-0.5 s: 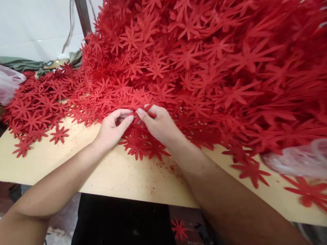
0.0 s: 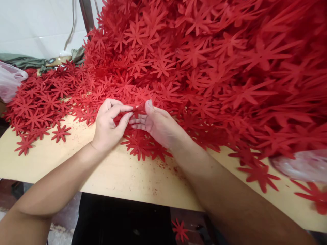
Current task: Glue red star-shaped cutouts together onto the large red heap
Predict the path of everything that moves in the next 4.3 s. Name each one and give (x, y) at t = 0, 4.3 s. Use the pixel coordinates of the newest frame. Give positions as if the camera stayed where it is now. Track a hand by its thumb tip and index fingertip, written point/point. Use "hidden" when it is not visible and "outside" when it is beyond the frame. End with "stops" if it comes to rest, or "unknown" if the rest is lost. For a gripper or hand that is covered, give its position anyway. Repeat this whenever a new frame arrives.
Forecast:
small stack of red star-shaped cutouts: (137, 110) (114, 122)
left hand: (129, 114)/(132, 111) (99, 96)/(142, 83)
right hand: (145, 98)/(132, 112) (117, 135)/(117, 89)

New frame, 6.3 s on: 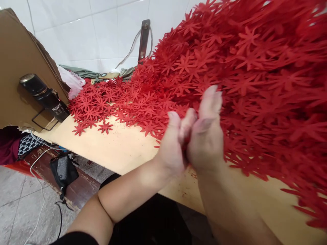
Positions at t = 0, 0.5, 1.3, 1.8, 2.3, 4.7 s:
small stack of red star-shaped cutouts: (186, 144) (187, 136) (188, 125) (172, 119) (174, 119) (173, 125)
left hand: (169, 111)/(200, 103) (170, 109)/(211, 96) (189, 124)/(193, 112) (169, 107)/(173, 107) (172, 117)/(170, 116) (174, 117)/(180, 118)
right hand: (199, 124)/(208, 88) (191, 123)/(197, 83) (224, 93)/(184, 100) (172, 118)/(178, 119) (175, 119)/(178, 121) unknown

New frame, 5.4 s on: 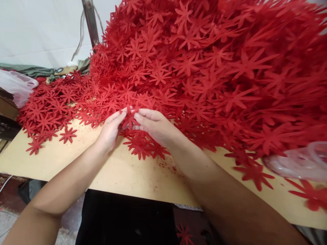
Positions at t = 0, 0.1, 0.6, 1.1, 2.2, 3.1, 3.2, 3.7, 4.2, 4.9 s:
small stack of red star-shaped cutouts: (129, 118) (133, 116) (136, 116) (128, 111) (134, 114) (126, 112) (111, 103) (121, 110) (133, 116) (134, 113)
left hand: (128, 111)/(133, 108) (130, 111)/(135, 111) (135, 113)/(135, 119) (124, 106)/(122, 113) (140, 118)/(135, 115) (119, 103)/(121, 109) (109, 100)/(112, 105) (127, 110)/(122, 114) (143, 123)/(139, 117) (134, 113)/(127, 120)
right hand: (128, 116)/(128, 118) (127, 119)/(129, 118) (134, 109)/(144, 123) (128, 119)/(132, 122) (130, 111)/(132, 113) (125, 122)/(131, 122) (126, 122)/(136, 122) (140, 114)/(137, 106) (130, 119)/(131, 117) (144, 102)/(148, 106)

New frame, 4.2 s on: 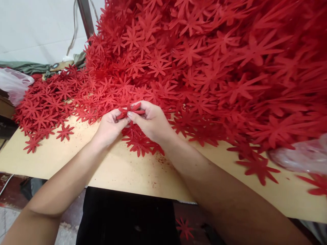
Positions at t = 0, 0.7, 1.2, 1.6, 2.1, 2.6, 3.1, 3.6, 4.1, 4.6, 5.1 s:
small stack of red star-shaped cutouts: (129, 112) (131, 108) (130, 107) (122, 109) (111, 111) (127, 114) (129, 115) (130, 112) (130, 113) (129, 105) (138, 104)
left hand: (139, 118)/(136, 112) (130, 108)/(123, 116) (127, 107)/(124, 102) (126, 106)/(116, 106) (116, 105)/(110, 104) (134, 116)/(126, 121) (136, 116)/(130, 117) (133, 114)/(125, 122) (132, 110)/(126, 119) (121, 103)/(119, 112) (132, 108)/(127, 104)
right hand: (126, 114)/(127, 113) (141, 96)/(145, 100) (130, 98)/(140, 113) (128, 104)/(142, 116) (149, 94)/(152, 89) (121, 115)/(124, 114) (128, 110)/(126, 113) (121, 117)/(129, 115) (126, 117)/(132, 112) (142, 100)/(148, 100) (139, 99)/(146, 109)

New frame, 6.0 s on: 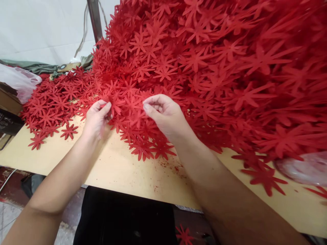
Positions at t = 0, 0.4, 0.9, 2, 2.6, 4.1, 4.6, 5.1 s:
small stack of red star-shaped cutouts: (112, 103) (133, 110) (142, 105) (140, 108) (170, 90) (128, 113) (107, 104) (133, 116)
left hand: (115, 100)/(108, 105) (136, 109)/(126, 118) (134, 107)/(127, 115) (143, 115)/(139, 113) (134, 112)/(128, 117) (128, 102)/(126, 110) (103, 95)/(104, 100) (138, 115)/(134, 111)
right hand: (141, 104)/(147, 105) (129, 116)/(132, 115) (140, 104)/(145, 107) (136, 101)/(145, 117) (162, 92)/(160, 99) (126, 116)/(134, 118) (140, 108)/(145, 106) (138, 112)/(145, 108)

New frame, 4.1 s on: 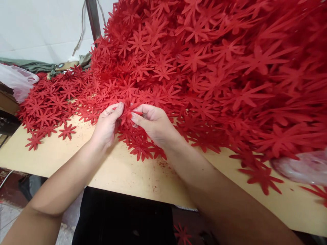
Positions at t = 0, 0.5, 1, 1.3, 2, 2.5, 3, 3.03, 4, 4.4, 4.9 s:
small stack of red star-shaped cutouts: (127, 113) (105, 104) (131, 116) (135, 115) (127, 111) (122, 111) (129, 117) (129, 117) (127, 116) (128, 115) (114, 110)
left hand: (126, 102)/(125, 110) (101, 95)/(102, 100) (136, 115)/(132, 111) (140, 119)/(136, 109) (127, 106)/(123, 111) (124, 106)/(122, 108) (136, 116)/(134, 108) (136, 116)/(134, 109) (132, 114)/(131, 109) (133, 115)/(129, 113) (122, 107)/(118, 106)
right hand: (124, 117)/(132, 118) (139, 108)/(144, 106) (137, 112)/(144, 108) (136, 112)/(142, 110) (137, 102)/(146, 106) (137, 101)/(140, 115) (131, 116)/(132, 113) (131, 117)/(132, 113) (133, 108)/(139, 116) (134, 107)/(141, 121) (154, 91)/(155, 105)

